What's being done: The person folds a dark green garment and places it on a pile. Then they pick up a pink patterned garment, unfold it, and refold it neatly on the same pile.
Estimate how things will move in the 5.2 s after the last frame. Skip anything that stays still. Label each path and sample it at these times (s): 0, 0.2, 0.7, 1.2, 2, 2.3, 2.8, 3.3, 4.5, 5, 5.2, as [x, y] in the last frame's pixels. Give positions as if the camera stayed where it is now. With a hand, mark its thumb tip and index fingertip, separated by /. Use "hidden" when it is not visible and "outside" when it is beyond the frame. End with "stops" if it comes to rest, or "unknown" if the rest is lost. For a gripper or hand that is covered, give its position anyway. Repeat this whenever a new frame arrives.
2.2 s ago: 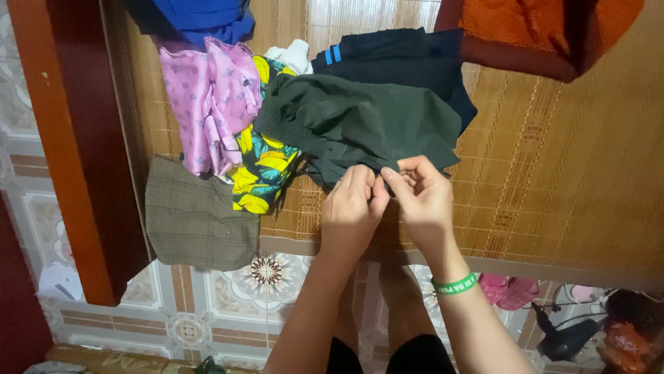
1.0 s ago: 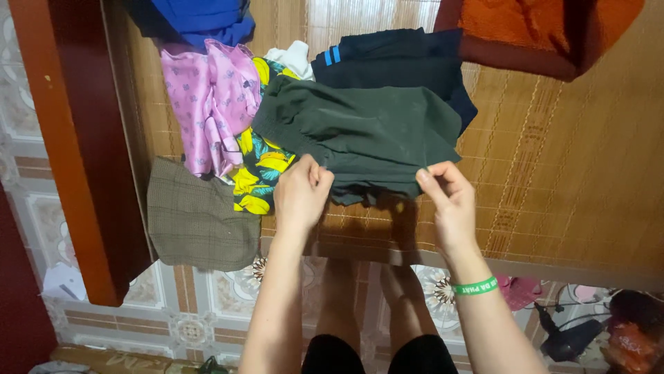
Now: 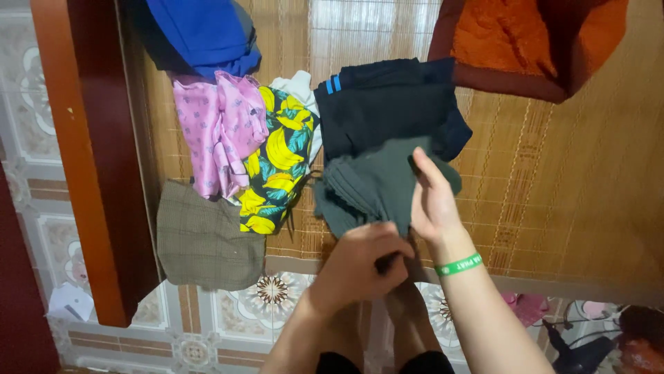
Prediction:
dark green shorts: [379, 189] [398, 151] [395, 134] [397, 122] [397, 121] [396, 122] [388, 128] [384, 125] [384, 126] [385, 132] [388, 138]
left hand: [403, 265]/[412, 259] [368, 257]/[363, 242] [366, 192]/[360, 192] [328, 174]/[345, 166] [346, 170]/[346, 167] [364, 179]/[360, 182] [345, 184]/[333, 178] [349, 180]/[324, 168] [384, 186]/[381, 187] [335, 185]/[336, 189] [332, 178]/[328, 180]
right hand: [414, 154]/[405, 144] [448, 166]/[439, 132] [408, 205]/[405, 202] [390, 176]/[397, 168] [377, 179]/[380, 159] [376, 179]/[377, 176] [438, 145]/[438, 142] [423, 157]/[423, 157] [392, 190]/[401, 180] [396, 196]/[402, 203] [403, 204]/[407, 216]

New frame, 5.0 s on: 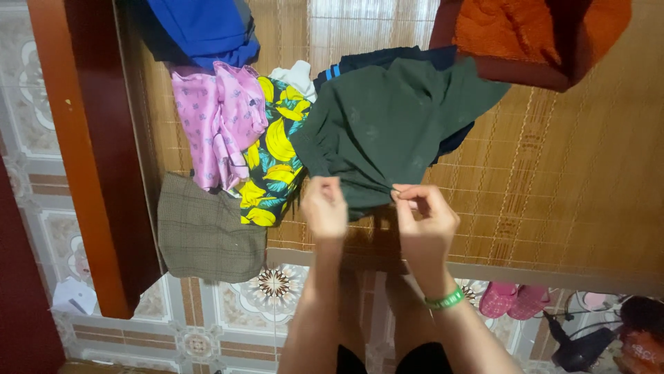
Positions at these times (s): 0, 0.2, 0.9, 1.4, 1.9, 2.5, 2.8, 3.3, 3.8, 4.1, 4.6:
dark green shorts: [384, 127] [387, 133] [395, 128] [408, 143] [405, 160] [403, 162] [404, 162] [403, 166] [402, 162] [410, 172] [387, 85]
left hand: [334, 181]/[335, 186] [331, 174]/[327, 177] [355, 170]/[351, 165] [354, 190]/[336, 152] [266, 184]/[275, 186] [351, 205]/[362, 189] [356, 213]/[342, 192] [365, 246]/[362, 231] [365, 220]/[358, 180] [414, 264]/[410, 201] [221, 52]/[206, 21]
right hand: [395, 192]/[401, 200] [402, 201]/[406, 213] [406, 187]/[429, 154] [401, 201]/[399, 194] [464, 185]/[466, 151] [465, 189]/[468, 157] [456, 186]/[458, 174] [434, 198]/[464, 176] [397, 194]/[416, 185] [419, 199]/[434, 182] [549, 32]/[556, 0]

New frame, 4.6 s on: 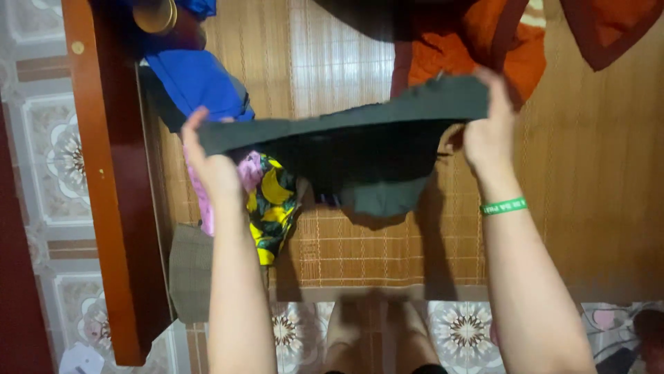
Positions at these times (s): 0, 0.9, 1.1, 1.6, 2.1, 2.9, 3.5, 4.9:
dark green shorts: [353, 143] [351, 174] [343, 168] [350, 157] [392, 211] [409, 186] [379, 164] [388, 169]
left hand: [218, 129]/[206, 108] [289, 217]/[290, 197] [318, 227]/[320, 212] [343, 237]/[335, 230] [356, 277]/[376, 259] [310, 193]/[311, 180] [322, 170]/[310, 170] [236, 227]/[230, 222]
right hand: [472, 96]/[474, 73] [436, 231]/[438, 220] [419, 214]/[417, 203] [360, 275]/[339, 244] [435, 182]/[410, 184] [516, 168]/[512, 163] [407, 173]/[447, 169] [366, 209]/[370, 185]

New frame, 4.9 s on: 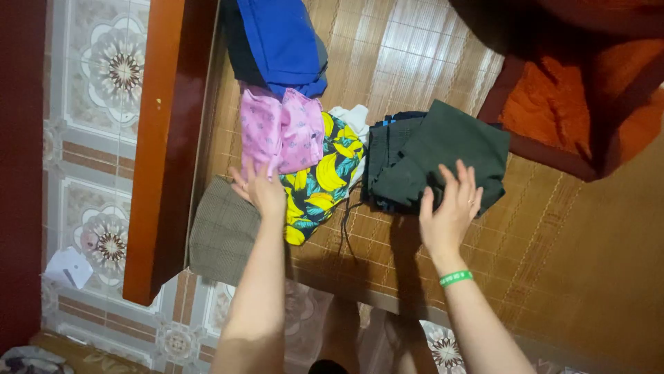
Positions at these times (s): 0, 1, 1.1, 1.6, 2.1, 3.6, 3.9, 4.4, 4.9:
pink patterned satin garment: [280, 131] [417, 209] [416, 210] [419, 228] [450, 220] [423, 250] stops
left hand: [277, 170]/[272, 163] [380, 237]/[377, 212] [397, 233]/[394, 205] [449, 267]/[417, 183] [422, 222]/[417, 196] [433, 353]/[438, 340] [390, 308]/[398, 287] [440, 294]/[431, 276] [432, 297]/[438, 283]
right hand: [424, 191]/[438, 167] [448, 227]/[456, 224] [451, 246]/[470, 222] [440, 270]/[438, 264] [547, 268]/[516, 260] [442, 268]/[444, 259] [468, 272]/[460, 264] [453, 292]/[458, 285] [450, 289]/[458, 291]

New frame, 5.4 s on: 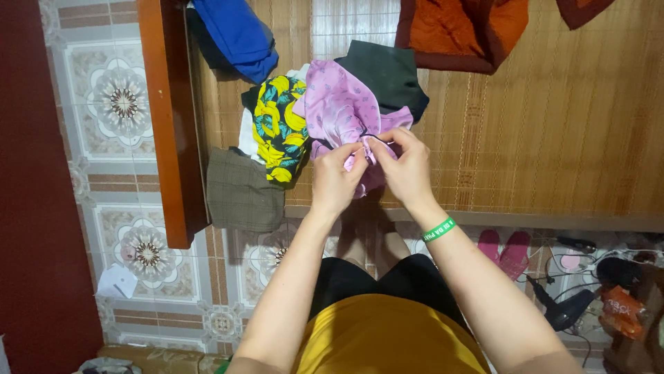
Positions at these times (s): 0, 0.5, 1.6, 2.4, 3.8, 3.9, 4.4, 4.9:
left hand: [360, 154]/[367, 148] [369, 154]/[370, 148] [368, 156]/[369, 150] [367, 162]/[367, 155] [346, 147]/[339, 141] [342, 148]/[339, 145] [342, 162]/[351, 145] [342, 151]/[357, 154]
right hand: [371, 145]/[373, 145] [379, 146]/[382, 142] [371, 143]/[373, 144] [370, 153]/[376, 153] [403, 148]/[408, 139] [408, 149]/[410, 130] [378, 160]/[380, 154] [371, 148]/[376, 149]

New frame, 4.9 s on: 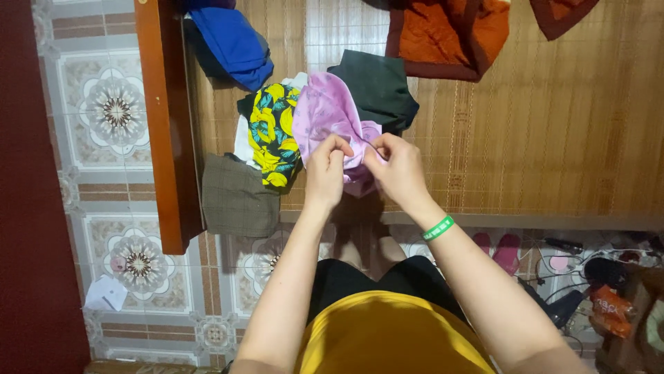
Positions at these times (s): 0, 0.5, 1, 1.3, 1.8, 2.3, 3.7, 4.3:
pink patterned satin garment: [334, 123] [335, 122] [335, 124] [334, 123] [335, 124] [344, 130] stops
left hand: [338, 156]/[352, 158] [356, 149]/[358, 144] [360, 148]/[361, 146] [364, 156]/[362, 151] [368, 148]/[367, 144] [339, 146]/[335, 145] [364, 156]/[371, 150] [374, 154]/[380, 146]
right hand: [365, 153]/[370, 154] [367, 144]/[367, 140] [377, 142]/[377, 137] [366, 144]/[369, 142] [378, 130]/[381, 135] [366, 159]/[370, 141] [381, 156]/[377, 146] [378, 157]/[381, 145]

